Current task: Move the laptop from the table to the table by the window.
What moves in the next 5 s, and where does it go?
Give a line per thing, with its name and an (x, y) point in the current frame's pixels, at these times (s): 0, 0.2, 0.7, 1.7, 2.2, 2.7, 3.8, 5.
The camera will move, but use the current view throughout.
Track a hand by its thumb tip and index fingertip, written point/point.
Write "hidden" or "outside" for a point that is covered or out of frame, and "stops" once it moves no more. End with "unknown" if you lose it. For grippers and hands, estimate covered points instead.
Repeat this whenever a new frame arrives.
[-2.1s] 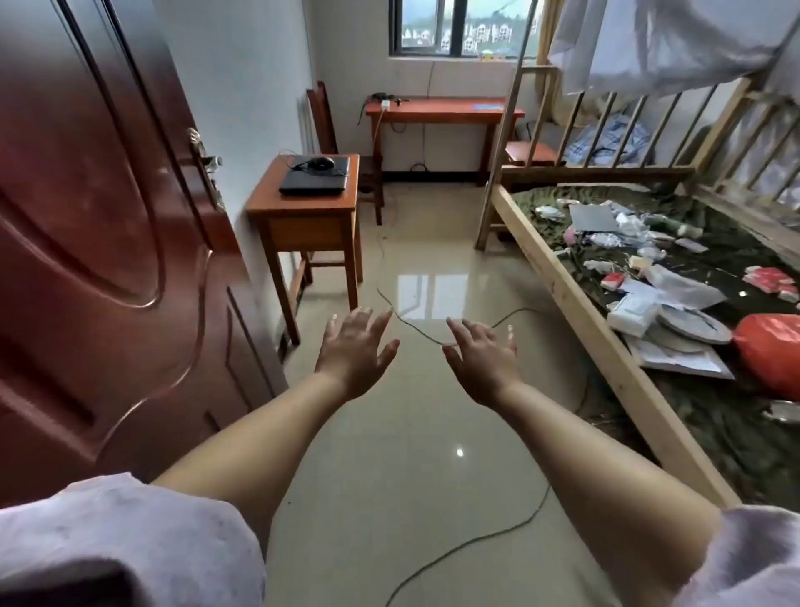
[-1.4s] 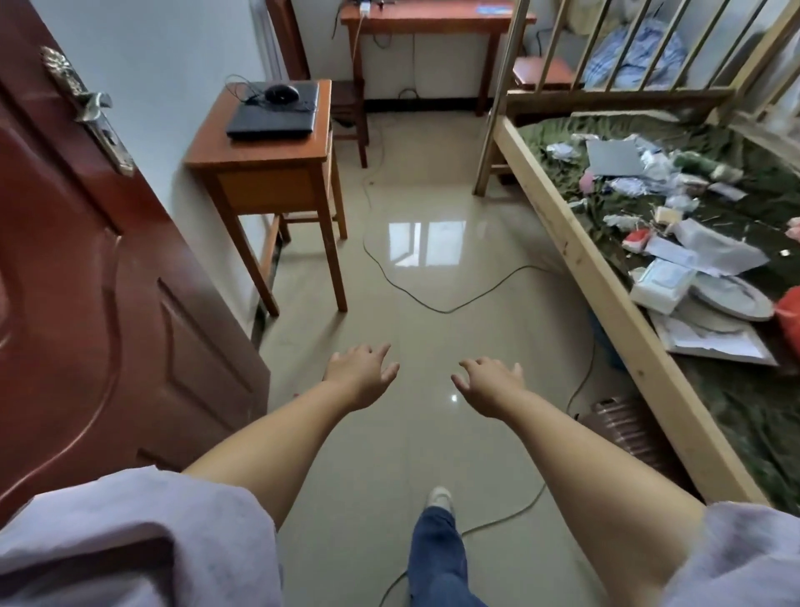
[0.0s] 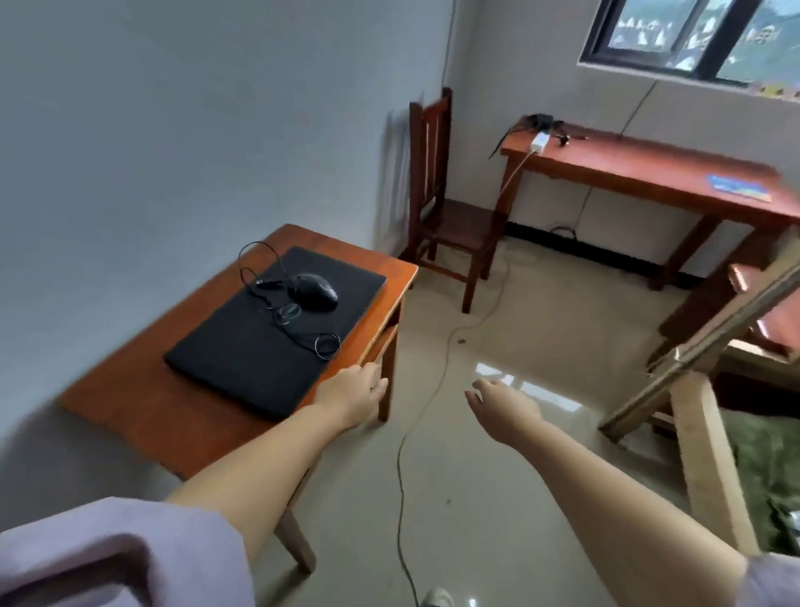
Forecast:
black Dell laptop: (281, 328) (281, 328) (281, 328) (309, 310) (397, 260) (553, 260) (655, 190) (651, 165)
left hand: (384, 377)/(376, 374) (350, 338)/(341, 338) (239, 322)/(222, 325) (208, 331)/(224, 363) (318, 234)/(311, 261) (489, 222)/(471, 240) (608, 165)/(592, 180) (612, 151)/(599, 162)
right hand: (471, 387)/(477, 391) (439, 326)/(443, 332) (345, 265)/(350, 273) (350, 249)/(362, 271) (467, 233)/(468, 255) (639, 254)/(636, 280) (722, 193)/(716, 214) (699, 168)/(697, 183)

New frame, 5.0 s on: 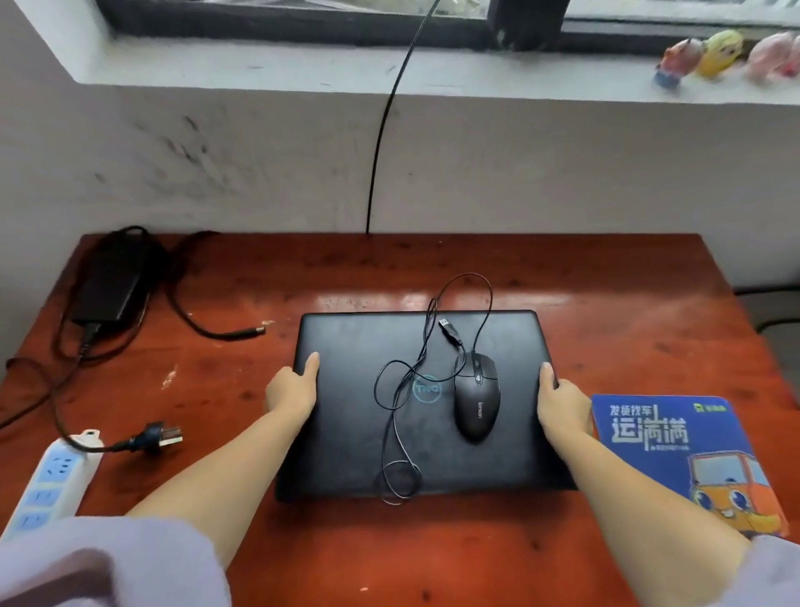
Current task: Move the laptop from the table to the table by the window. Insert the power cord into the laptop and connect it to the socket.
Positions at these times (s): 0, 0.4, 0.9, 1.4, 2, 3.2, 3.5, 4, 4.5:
black Dell laptop: (424, 403) (426, 400) (426, 399) (424, 403) (426, 398) (402, 380) (400, 377) (395, 377) (390, 373)
black power cord with adapter: (118, 282) (118, 282) (118, 282) (118, 282) (113, 280) (89, 267) (90, 266) (88, 266) (96, 267)
left hand: (311, 354)/(295, 382) (313, 352)/(289, 381) (312, 356)/(288, 373) (229, 386)/(242, 387) (241, 330)/(252, 321) (286, 294)/(295, 291) (285, 285)/(294, 285) (286, 283)/(297, 283) (300, 288)/(307, 291)
right hand: (548, 365)/(550, 396) (544, 362)/(550, 391) (541, 367)/(553, 379) (387, 293)/(385, 269) (301, 312)/(328, 312) (320, 249)/(338, 281) (321, 245)/(341, 275) (318, 248)/(339, 279) (317, 255)/(337, 288)

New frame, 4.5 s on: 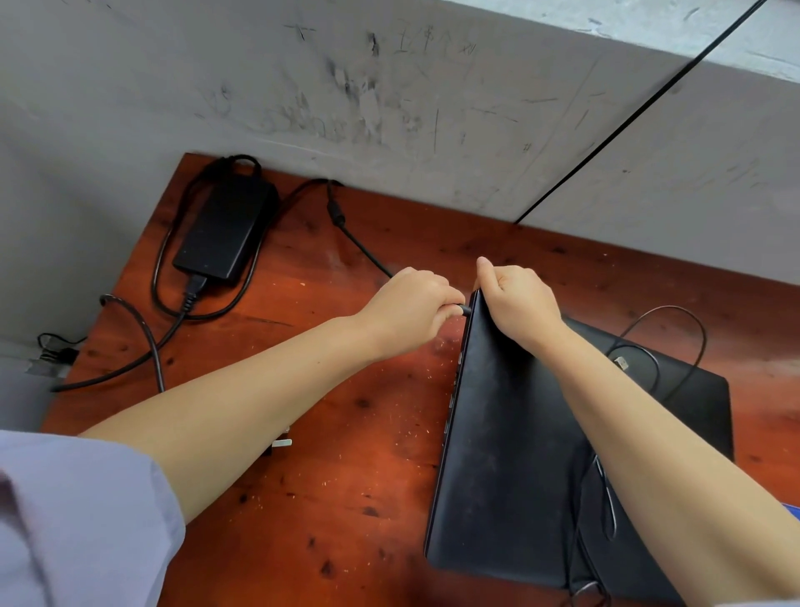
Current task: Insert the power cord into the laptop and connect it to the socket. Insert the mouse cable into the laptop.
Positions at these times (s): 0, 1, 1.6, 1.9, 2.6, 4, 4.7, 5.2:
black Dell laptop: (575, 453) (561, 448) (542, 439) stops
black wired mouse: (640, 503) (640, 503) (640, 503) hidden hidden hidden hidden (662, 504)
left hand: (460, 300)/(460, 300) (416, 335)/(413, 313) (120, 438)/(131, 431) (198, 461)/(146, 432) (188, 458)/(142, 429) (188, 457)/(149, 432) (268, 390)/(270, 373) (540, 389)/(545, 389)
right hand: (481, 257)/(493, 302) (460, 326)/(450, 310) (226, 464)/(240, 420) (235, 420)/(239, 406) (146, 433)/(129, 431) (150, 444)/(154, 430) (359, 367)/(351, 341) (655, 474)/(659, 450)

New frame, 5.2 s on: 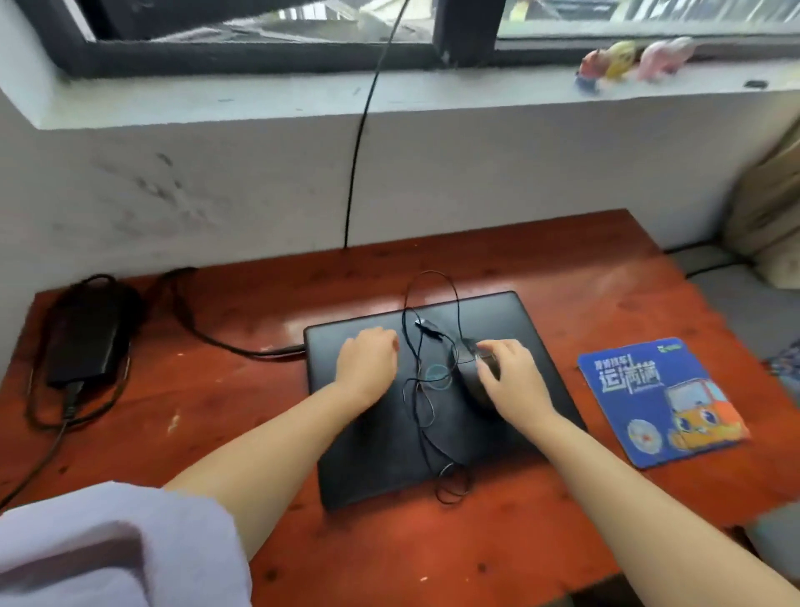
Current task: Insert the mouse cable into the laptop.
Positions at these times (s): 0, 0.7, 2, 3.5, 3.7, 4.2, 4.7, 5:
black Dell laptop: (435, 394) (435, 394) (435, 394) (432, 385) (440, 385) (445, 380) (448, 379) (452, 374)
black wired mouse: (475, 373) (522, 347) (735, 353) stops
thin black USB mouse cable: (421, 375) (434, 374) (647, 283) (637, 272) (612, 309) (615, 310) (617, 308) (623, 307)
left hand: (384, 344)/(393, 345) (436, 327)/(435, 324) (607, 212)/(599, 200) (505, 272)/(499, 284) (507, 266)/(500, 275) (509, 258)/(504, 272) (511, 253)/(507, 267) (513, 248)/(511, 260)
right hand: (479, 363)/(479, 348) (494, 367)/(497, 330) (626, 197)/(611, 206) (598, 209)/(584, 215) (555, 274)/(548, 277) stops

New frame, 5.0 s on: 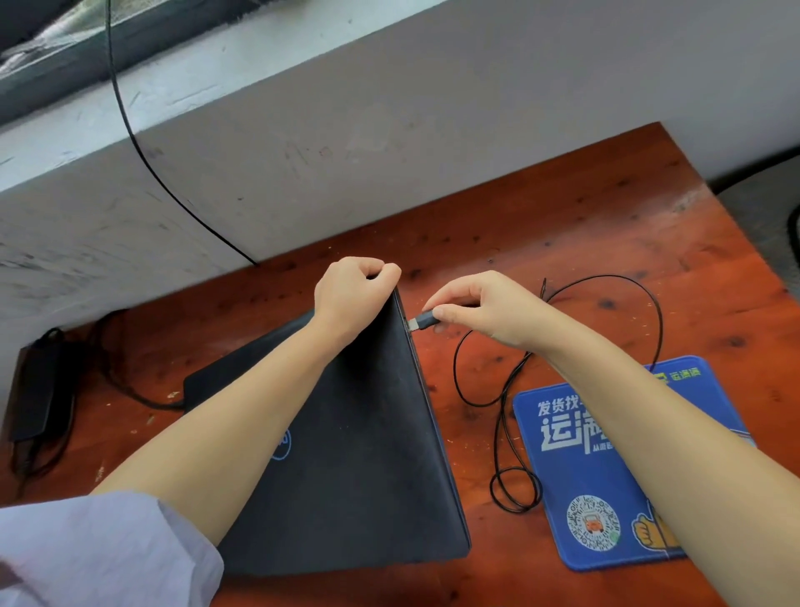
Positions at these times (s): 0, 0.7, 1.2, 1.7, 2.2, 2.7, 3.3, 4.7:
thin black USB mouse cable: (498, 382) (500, 385) (493, 384) (489, 387) (497, 390) (500, 390) (497, 394) (487, 397)
right hand: (434, 310)/(419, 312) (421, 309)/(403, 303) (413, 309)/(398, 298) (420, 319)/(405, 307) (409, 301)/(431, 332) (416, 306)/(434, 336) (410, 303)/(430, 337) (421, 320)/(403, 305)

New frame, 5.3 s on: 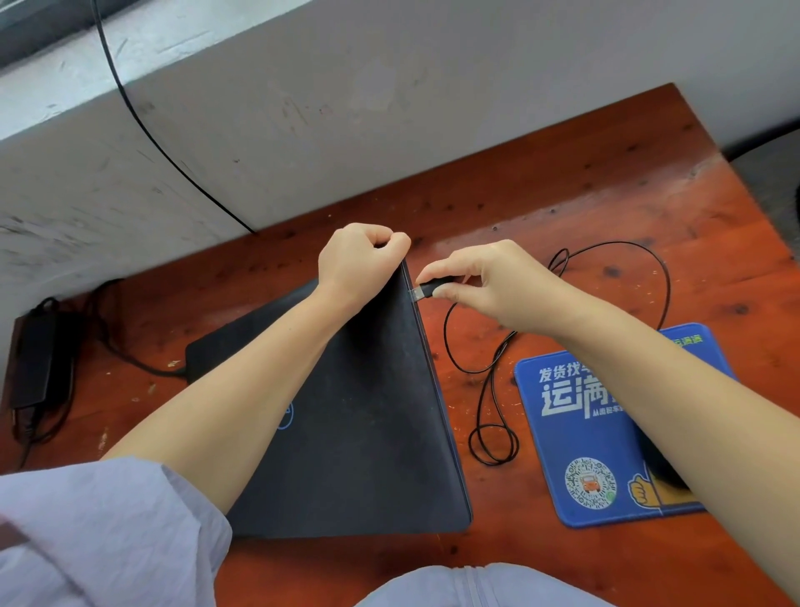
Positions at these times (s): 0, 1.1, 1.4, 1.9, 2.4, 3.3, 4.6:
black Dell laptop: (328, 407) (327, 405) (325, 409) (309, 408) (267, 430) (272, 434) (276, 435)
thin black USB mouse cable: (490, 360) (490, 361) (489, 364) (483, 360) (410, 356) (419, 357) (427, 379)
left hand: (396, 237)/(374, 264) (390, 234)/(370, 260) (389, 240)/(368, 263) (362, 232)/(346, 261) (300, 224)/(296, 258) (312, 228)/(309, 262) (326, 229)/(306, 263)
right hand: (435, 289)/(415, 274) (427, 283)/(405, 269) (423, 290)/(402, 278) (397, 284)/(377, 270) (348, 293)/(323, 280) (338, 298)/(320, 290) (343, 270)/(395, 311)

